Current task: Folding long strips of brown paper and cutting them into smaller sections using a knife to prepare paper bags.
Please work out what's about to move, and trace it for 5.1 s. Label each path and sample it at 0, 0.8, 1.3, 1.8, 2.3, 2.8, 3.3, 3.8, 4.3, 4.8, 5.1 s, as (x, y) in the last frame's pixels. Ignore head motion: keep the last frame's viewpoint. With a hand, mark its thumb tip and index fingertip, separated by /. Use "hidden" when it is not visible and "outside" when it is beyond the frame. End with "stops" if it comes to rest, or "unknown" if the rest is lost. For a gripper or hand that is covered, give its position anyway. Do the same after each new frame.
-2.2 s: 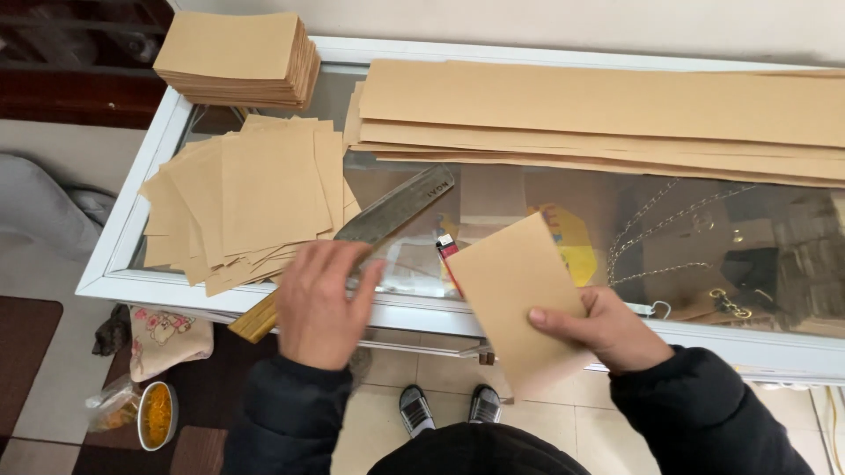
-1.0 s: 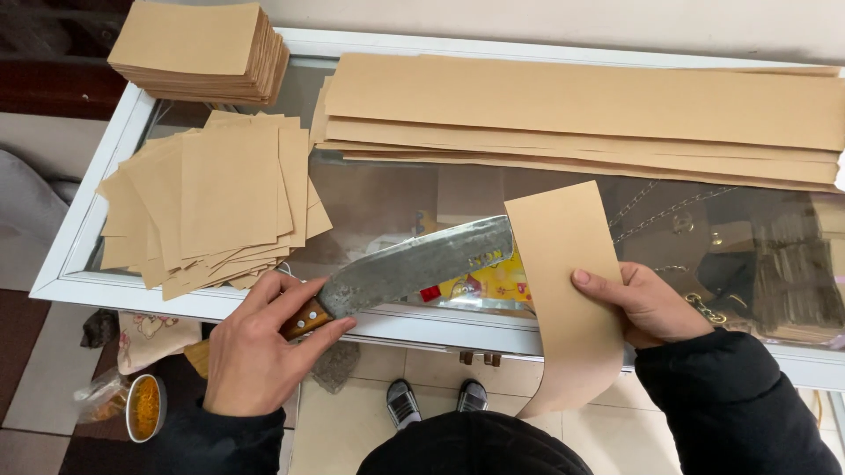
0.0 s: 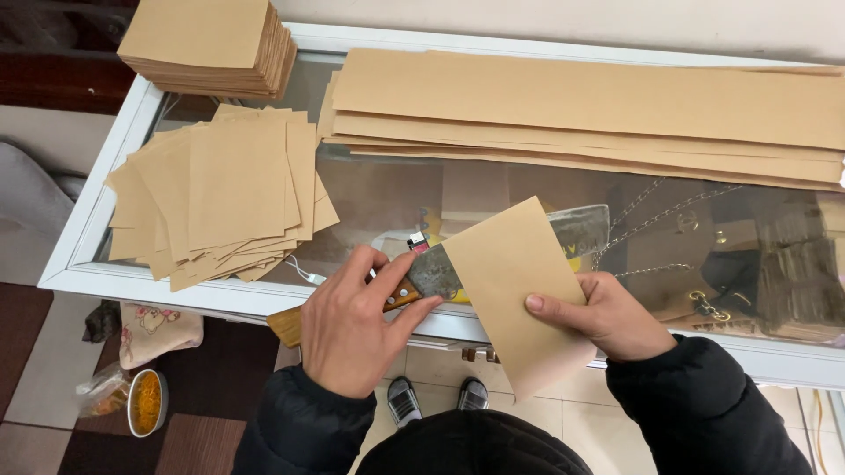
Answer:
knife with wooden handle: (436, 274) (413, 286) (429, 290) (417, 293) (412, 290) (433, 296) (399, 293) (431, 295) (353, 272) (352, 242) (341, 236)
brown paper strip: (519, 293) (545, 298) (531, 298) (535, 302) (540, 303) (519, 322) (540, 320) (515, 332) (529, 342) (563, 248) (534, 242)
left hand: (438, 298)/(415, 251) (415, 319)/(385, 276) (429, 317)/(402, 275) (420, 322)/(390, 279) (409, 325)/(381, 275) (441, 322)/(415, 278) (393, 326)/(367, 278) (432, 328)/(409, 277) (349, 309)/(316, 261) (356, 268)/(325, 243) (389, 260)/(380, 240)
right hand: (530, 303)/(523, 315) (555, 299)/(544, 310) (543, 312)/(534, 324) (547, 312)/(537, 324) (554, 318)/(543, 326) (531, 331)/(520, 337) (557, 334)/(547, 341) (534, 352)/(523, 350) (549, 356)/(539, 359) (559, 241)/(588, 240) (535, 217)/(525, 206)

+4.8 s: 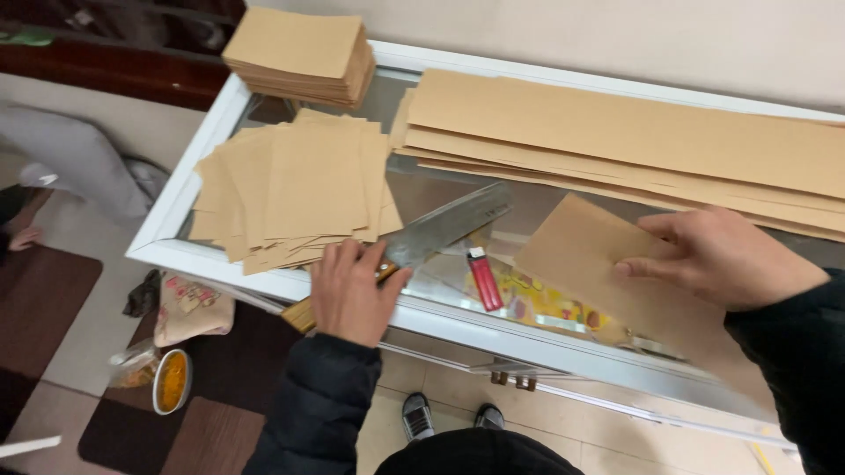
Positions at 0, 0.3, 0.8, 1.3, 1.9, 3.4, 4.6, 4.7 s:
brown paper strip: (621, 277) (585, 269) (580, 250) (638, 247) (590, 266) (567, 270) (576, 283) (577, 283)
left hand: (410, 272)/(382, 245) (448, 268)/(443, 248) (515, 287)/(495, 254) (514, 275)/(515, 274) (522, 259)/(516, 253) (653, 341)/(623, 278) (522, 285)/(524, 247) (522, 286)/(524, 248)
right hand: (618, 269)/(648, 272) (590, 245)/(578, 232) (591, 223)/(586, 198) (639, 216)/(623, 209) (630, 255)/(617, 237) (618, 285)/(643, 303) (631, 292)/(635, 307) (629, 292)/(635, 308)

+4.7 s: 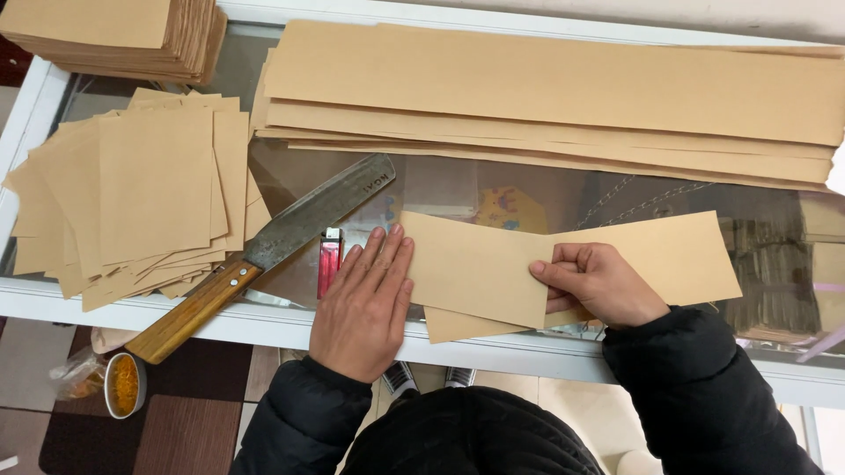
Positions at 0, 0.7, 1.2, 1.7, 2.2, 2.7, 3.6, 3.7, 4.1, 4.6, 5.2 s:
red lighter: (329, 263) (329, 263) (329, 263) (329, 263) (329, 263) (329, 263) (343, 255) (342, 256) (373, 245) (386, 197) (387, 232)
brown paper strip: (475, 269) (475, 269) (475, 269) (474, 270) (477, 266) (448, 261) (459, 251) (462, 250) (466, 250) stops
left hand: (410, 285)/(410, 241) (410, 284)/(411, 241) (411, 284)/(411, 242) (411, 285)/(411, 244) (426, 292)/(417, 240) (437, 304)/(420, 244) (345, 278)/(337, 232) (345, 276)/(338, 252) (380, 254)/(382, 238) (387, 209)/(380, 209) (392, 250)/(388, 231)
right hand: (534, 269)/(541, 284) (537, 267)/(544, 282) (536, 267)/(542, 283) (537, 267)/(546, 282) (541, 261)/(548, 275) (479, 261)/(470, 231) (401, 300)/(402, 258) (401, 298)/(402, 258) (399, 294)/(404, 255) (400, 291)/(402, 256) (413, 277)/(410, 247)

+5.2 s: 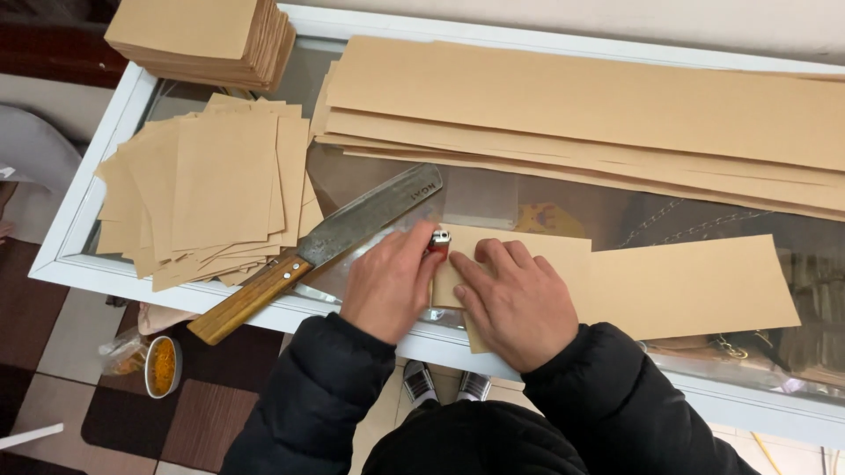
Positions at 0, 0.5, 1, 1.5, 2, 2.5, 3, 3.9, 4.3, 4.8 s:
knife with wooden handle: (318, 247) (318, 247) (318, 247) (318, 247) (318, 247) (318, 247) (322, 247) (307, 298) (316, 312) (316, 312)
red lighter: (438, 243) (430, 307) (391, 285) (378, 304) stops
brown paper strip: (515, 267) (513, 271) (505, 271) (502, 276) (473, 314) (459, 335) (457, 305) (533, 291) (533, 288) (536, 284)
left hand: (440, 261)/(438, 242) (426, 318)/(436, 295) (395, 295)/(374, 245) (396, 291)/(381, 247) (420, 297)/(423, 308) (379, 308)/(396, 315) (298, 280)/(279, 246) (278, 341)/(260, 299) (290, 355)/(271, 311) (292, 356)/(273, 313)
right hand: (458, 288)/(455, 259) (464, 293)/(457, 262) (519, 284)/(537, 226) (537, 273)/(551, 266) (505, 339)/(531, 356) (479, 358)/(466, 357) (450, 326)/(461, 337) (539, 303)/(522, 312) (545, 296)/(527, 299) (547, 293)/(526, 297)

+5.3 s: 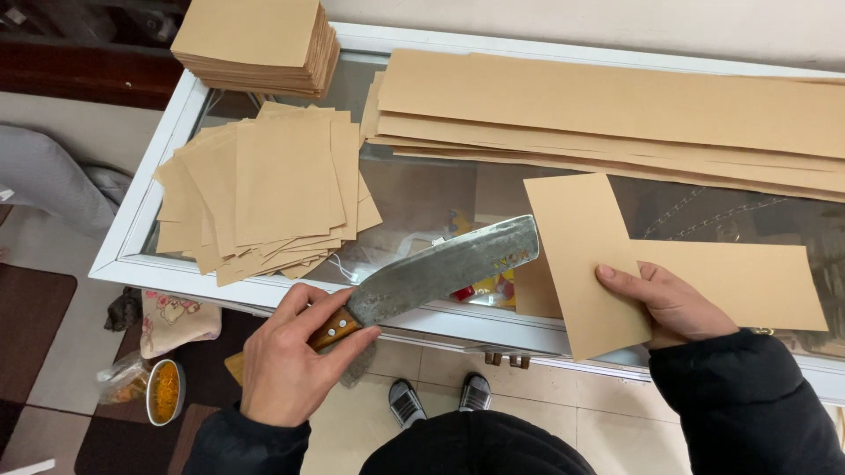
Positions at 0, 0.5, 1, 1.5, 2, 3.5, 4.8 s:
knife with wooden handle: (384, 294) (384, 292) (379, 285) (378, 284) (377, 282) (404, 283) (407, 288)
brown paper strip: (588, 264) (583, 263) (581, 258) (580, 258) (582, 258) (553, 288) (543, 295)
left hand: (373, 332)/(354, 291) (374, 328)/(354, 288) (370, 323)/(348, 286) (368, 320)/(347, 283) (369, 319)/(346, 282) (399, 316)/(371, 272) (401, 322)/(373, 280)
right hand: (600, 270)/(580, 281) (596, 269)/(574, 277) (595, 264)/(573, 270) (594, 263)/(573, 270) (596, 263)/(576, 271) (564, 301)/(554, 313) (557, 306)/(549, 317)

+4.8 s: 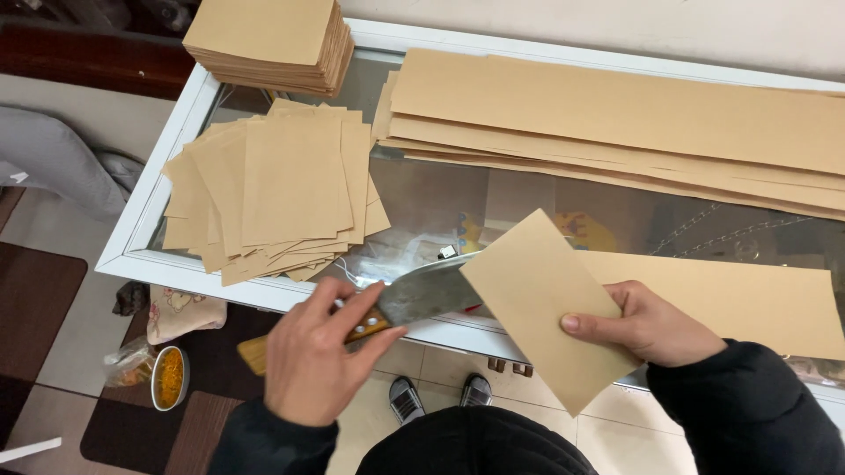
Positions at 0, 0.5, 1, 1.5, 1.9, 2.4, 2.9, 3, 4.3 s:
knife with wooden handle: (412, 297) (423, 293) (427, 300) (406, 296) (359, 264) (381, 253) stops
brown paper strip: (551, 310) (535, 322) (533, 331) (542, 341) (545, 321) (514, 262) (314, 195) (259, 180) (282, 183)
left hand: (404, 332)/(377, 288) (418, 325)/(393, 281) (425, 331)/(401, 286) (401, 330)/(376, 282) (359, 301)/(331, 261) (401, 281)/(367, 231) (276, 248)/(236, 194) (236, 235)/(176, 185) (518, 312)/(504, 267)
right hand: (565, 322)/(556, 332) (551, 337)/(532, 339) (550, 346)/(530, 341) (558, 355)/(548, 363) (561, 338)/(549, 347) (520, 274)/(493, 273) (461, 294)/(434, 296) (476, 289)/(446, 290) (601, 256)/(632, 261)

